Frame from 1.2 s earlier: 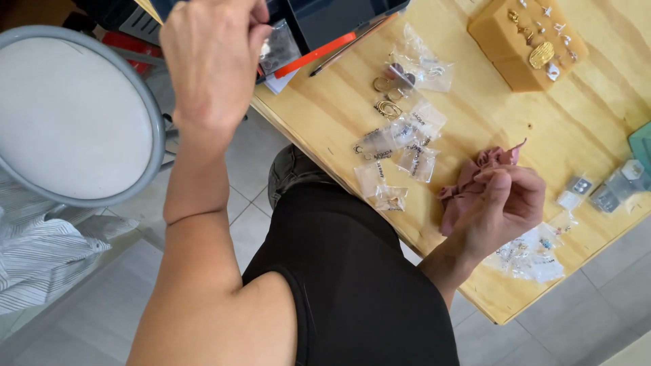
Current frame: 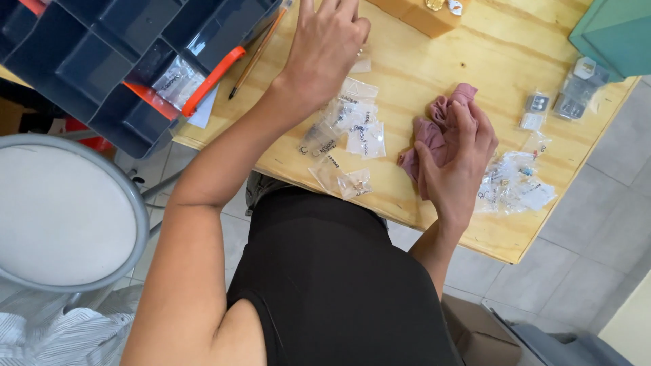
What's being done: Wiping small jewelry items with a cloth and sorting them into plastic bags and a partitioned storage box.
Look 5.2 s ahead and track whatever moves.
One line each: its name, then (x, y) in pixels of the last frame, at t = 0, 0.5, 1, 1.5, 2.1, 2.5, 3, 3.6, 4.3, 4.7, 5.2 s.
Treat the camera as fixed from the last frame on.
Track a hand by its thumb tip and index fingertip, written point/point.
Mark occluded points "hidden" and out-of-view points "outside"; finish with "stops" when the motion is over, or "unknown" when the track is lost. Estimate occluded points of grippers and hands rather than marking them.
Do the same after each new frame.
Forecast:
pink cloth: (435, 137) (451, 138) (492, 98) (446, 124) (458, 164) (458, 164) (442, 139) (472, 99) (445, 146) (444, 149) (442, 153)
small clear bag with hoop earrings: (360, 59) (405, 55) (429, 69) (455, 84) (446, 107) (440, 122) (417, 67) (294, 65) (112, 63) (178, 88) (188, 85)
left hand: (347, 42)/(354, 39) (410, 59)/(423, 37) (455, 83)/(495, 81) (440, 79)/(478, 75) (449, 112)/(484, 77) (414, 66)/(461, 84) (408, 46)/(439, 21) (438, 93)/(464, 63) (103, 57)/(101, 58) (169, 75)/(152, 77) (152, 97)/(169, 102)
right hand: (422, 146)/(452, 104) (463, 134)/(475, 101) (458, 110)/(478, 90) (431, 118)/(427, 114) (458, 125)/(454, 125) (466, 137)/(460, 134) (440, 133)/(453, 113) (459, 89)/(476, 67) (453, 122)/(465, 110) stops

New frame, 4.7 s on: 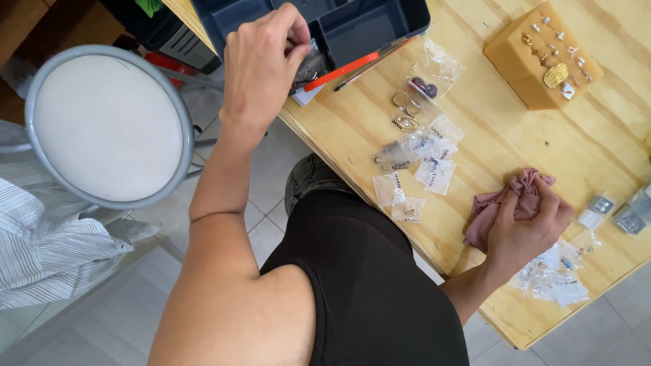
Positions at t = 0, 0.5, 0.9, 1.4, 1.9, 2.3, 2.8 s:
pink cloth: (506, 205) (504, 208) (504, 208) (503, 208) (513, 199) (520, 197) (539, 197)
small clear labeled jewelry bag: (446, 131) (446, 131) (446, 131) (446, 131) (446, 131) (446, 131) (532, 152)
left hand: (307, 48)/(299, 43) (279, 60)/(289, 70) (275, 53)/(291, 63) (278, 44)/(292, 52) (433, 132)/(436, 134) (446, 117)/(462, 116) (526, 147)/(554, 146)
right hand: (519, 186)/(537, 179) (518, 189)/(536, 182) (518, 191)/(537, 184) (517, 191)/(537, 184) (509, 192)/(554, 177) (514, 191)/(557, 175) (513, 189)/(541, 187)

